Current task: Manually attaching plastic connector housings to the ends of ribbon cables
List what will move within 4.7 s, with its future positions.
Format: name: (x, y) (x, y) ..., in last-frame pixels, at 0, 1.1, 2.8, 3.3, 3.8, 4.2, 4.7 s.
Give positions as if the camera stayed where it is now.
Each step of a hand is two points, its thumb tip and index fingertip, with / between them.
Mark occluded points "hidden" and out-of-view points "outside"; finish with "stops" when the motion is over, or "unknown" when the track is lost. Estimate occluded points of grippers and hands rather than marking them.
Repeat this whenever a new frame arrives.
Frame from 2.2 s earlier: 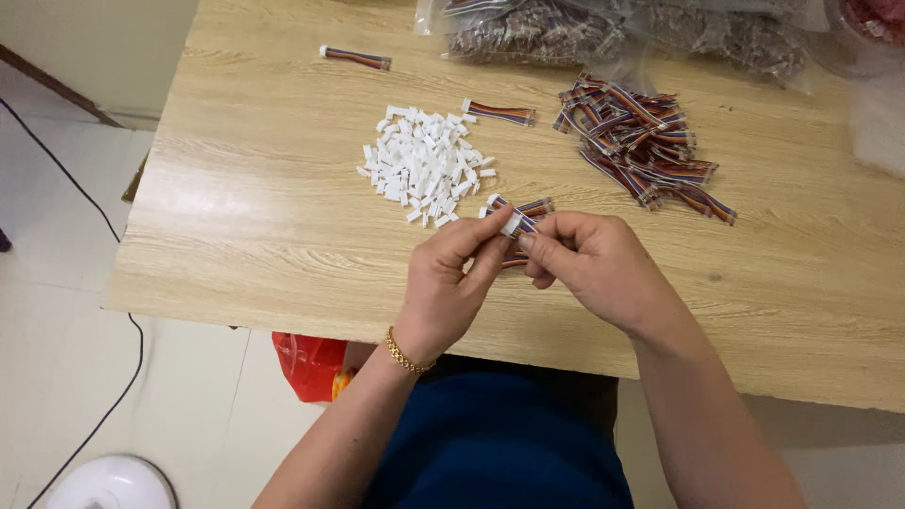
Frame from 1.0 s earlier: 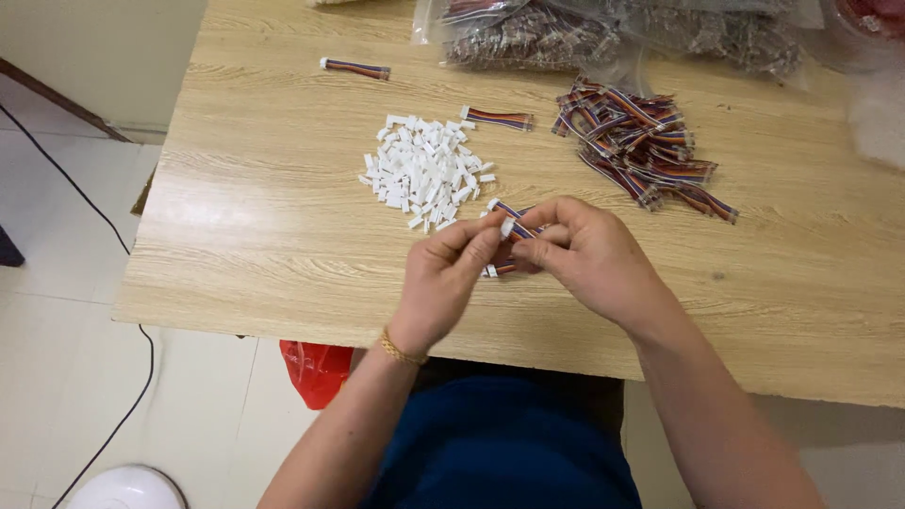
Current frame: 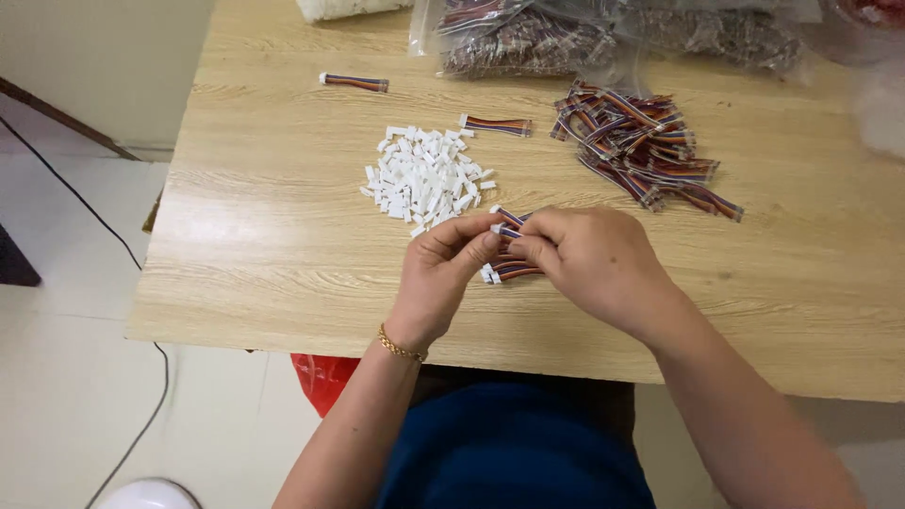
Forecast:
ribbon cable with white connector: (511, 233) (512, 233) (543, 210) (490, 179) hidden hidden hidden
bunch of ribbon cables with white connectors: (512, 263) (512, 263) (512, 263) (512, 263) (526, 246) (551, 264) (336, 248)
left hand: (494, 234)/(496, 214) (505, 235)/(510, 226) (555, 244)/(525, 222) (498, 205)/(504, 188) (524, 252)/(532, 215) (546, 258)/(551, 250) (331, 266)/(321, 229)
right hand: (516, 239)/(525, 246) (522, 234)/(525, 241) (641, 243)/(661, 224) unknown

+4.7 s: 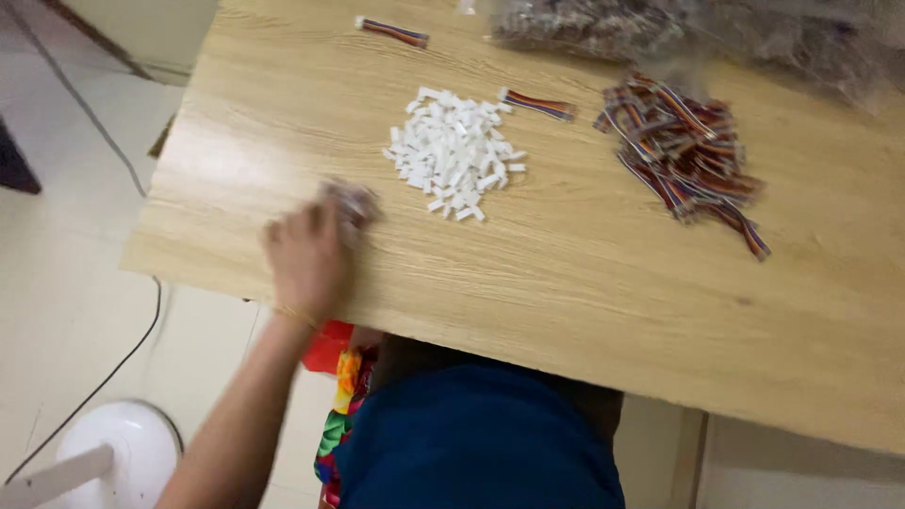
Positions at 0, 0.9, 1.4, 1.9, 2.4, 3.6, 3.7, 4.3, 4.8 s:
bunch of ribbon cables with white connectors: (344, 212) (280, 152) stops
multicolored ribbon cable: hidden hidden (660, 116) (642, 124) (579, 242) (584, 252) (589, 252) (607, 253) (607, 264)
left hand: (336, 229)/(331, 189) (617, 134)/(630, 113) (590, 167)/(613, 148) (650, 134)/(647, 123) (587, 230)/(591, 238) (586, 260)/(593, 254) (589, 256)/(595, 256) (571, 258)/(576, 255) (594, 261)/(599, 261)
right hand: (597, 153)/(598, 131) (771, 144)/(768, 123) (663, 133)/(675, 129) (630, 165)/(656, 151) (631, 218)/(618, 178) (600, 224)/(605, 218) (608, 225)/(610, 220) (646, 222)/(650, 219) (613, 235)/(618, 232)

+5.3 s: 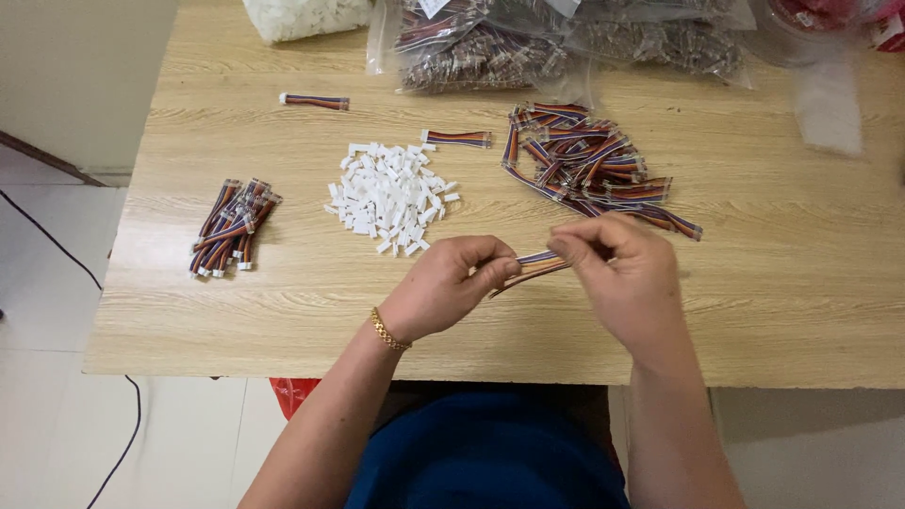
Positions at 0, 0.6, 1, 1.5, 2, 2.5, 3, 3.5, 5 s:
multicolored ribbon cable: (534, 266) (508, 271) (503, 278) (522, 246) (530, 247) (507, 286) (509, 302) (507, 294) (503, 282)
left hand: (512, 264)/(519, 271) (495, 265)/(493, 266) (485, 271)/(484, 276) (460, 199)/(454, 192) (480, 194)/(474, 187) (465, 266)/(471, 248) (458, 277)/(463, 253) (471, 278)/(473, 265) (462, 266)/(476, 255)
right hand: (553, 236)/(553, 234) (511, 263)/(507, 261) (507, 272)/(504, 277) (509, 238)/(506, 244) (516, 238)/(514, 247) (497, 278)/(495, 287) (494, 286)/(493, 299) (483, 273)/(482, 287) (495, 274)/(493, 286)

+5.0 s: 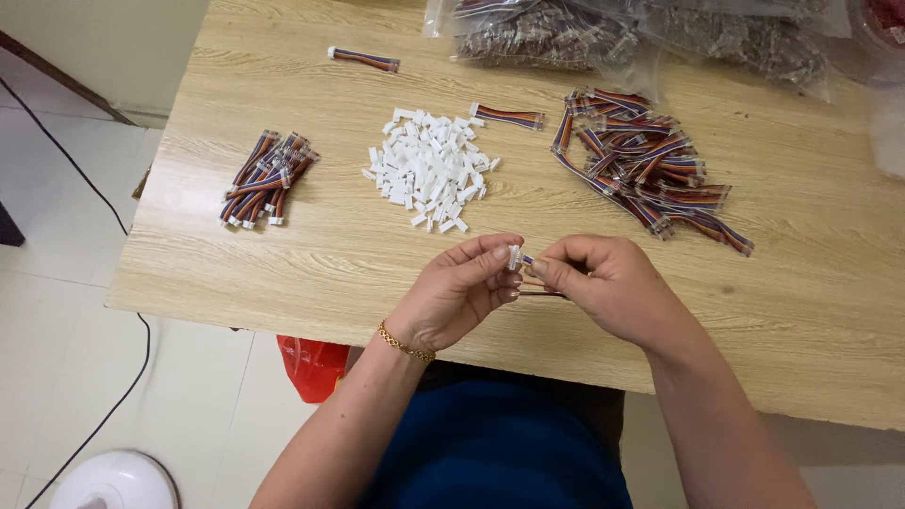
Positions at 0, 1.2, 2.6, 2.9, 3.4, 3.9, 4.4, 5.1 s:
right hand: (539, 263)/(534, 276) (541, 268)/(542, 279) (543, 263)/(544, 275) (542, 263)/(543, 277) (540, 259)/(543, 273) (539, 258)/(544, 271) (539, 257)/(546, 273) (544, 252)/(554, 267)

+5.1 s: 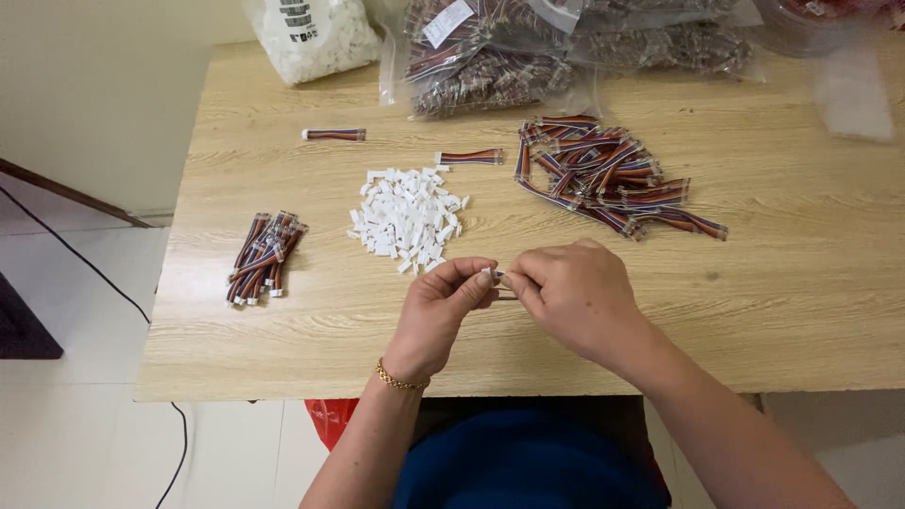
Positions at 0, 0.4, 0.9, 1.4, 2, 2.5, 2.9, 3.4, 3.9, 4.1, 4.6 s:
white plastic connector housing: (489, 276) (490, 271) (491, 271) (488, 272) (493, 270) (492, 271) (488, 270) (485, 270) (495, 265) stops

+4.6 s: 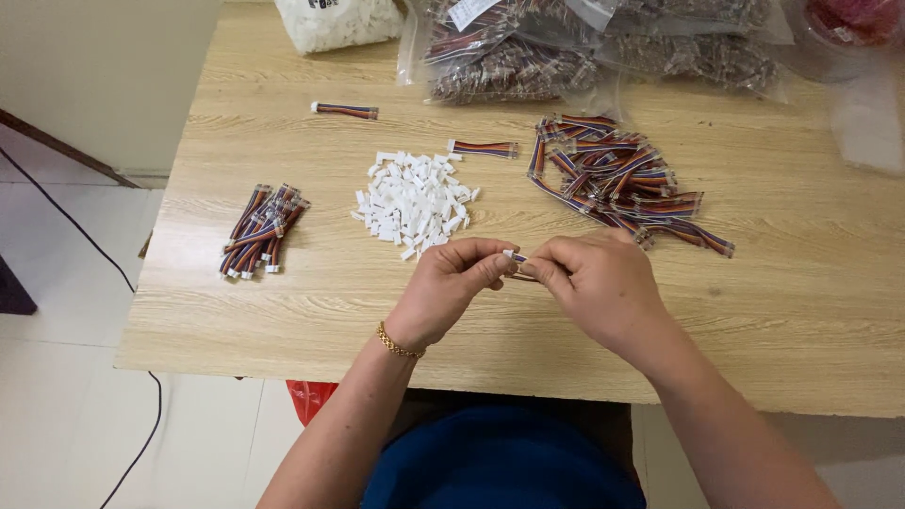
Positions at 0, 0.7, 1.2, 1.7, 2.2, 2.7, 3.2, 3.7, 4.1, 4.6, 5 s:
multicolored ribbon cable: (529, 266) (525, 274) (525, 273) (526, 250) (522, 238) (528, 247) (526, 244) (535, 237) (540, 243) (543, 244) (548, 245)
white plastic connector housing: (509, 256) (505, 265) (508, 264) (505, 242) (482, 217) (484, 223) (484, 227) (496, 220) (506, 223) (510, 228) (518, 229)
left hand: (507, 259)/(513, 249) (505, 271)/(511, 259) (512, 270)/(515, 258) (507, 243)/(511, 236) (525, 254)/(524, 250) (508, 238)/(506, 251) (503, 246)/(503, 244) (508, 239)/(511, 236) (517, 248)/(517, 241) (507, 248)/(512, 250) (488, 234)/(493, 228)
right hand: (529, 261)/(535, 270) (524, 268)/(530, 276) (524, 265)/(527, 275) (533, 257)/(524, 262) (532, 250)/(530, 262) (537, 260)/(533, 265) (535, 256)/(534, 230) (537, 241)/(538, 228) (526, 248)/(525, 253) stops

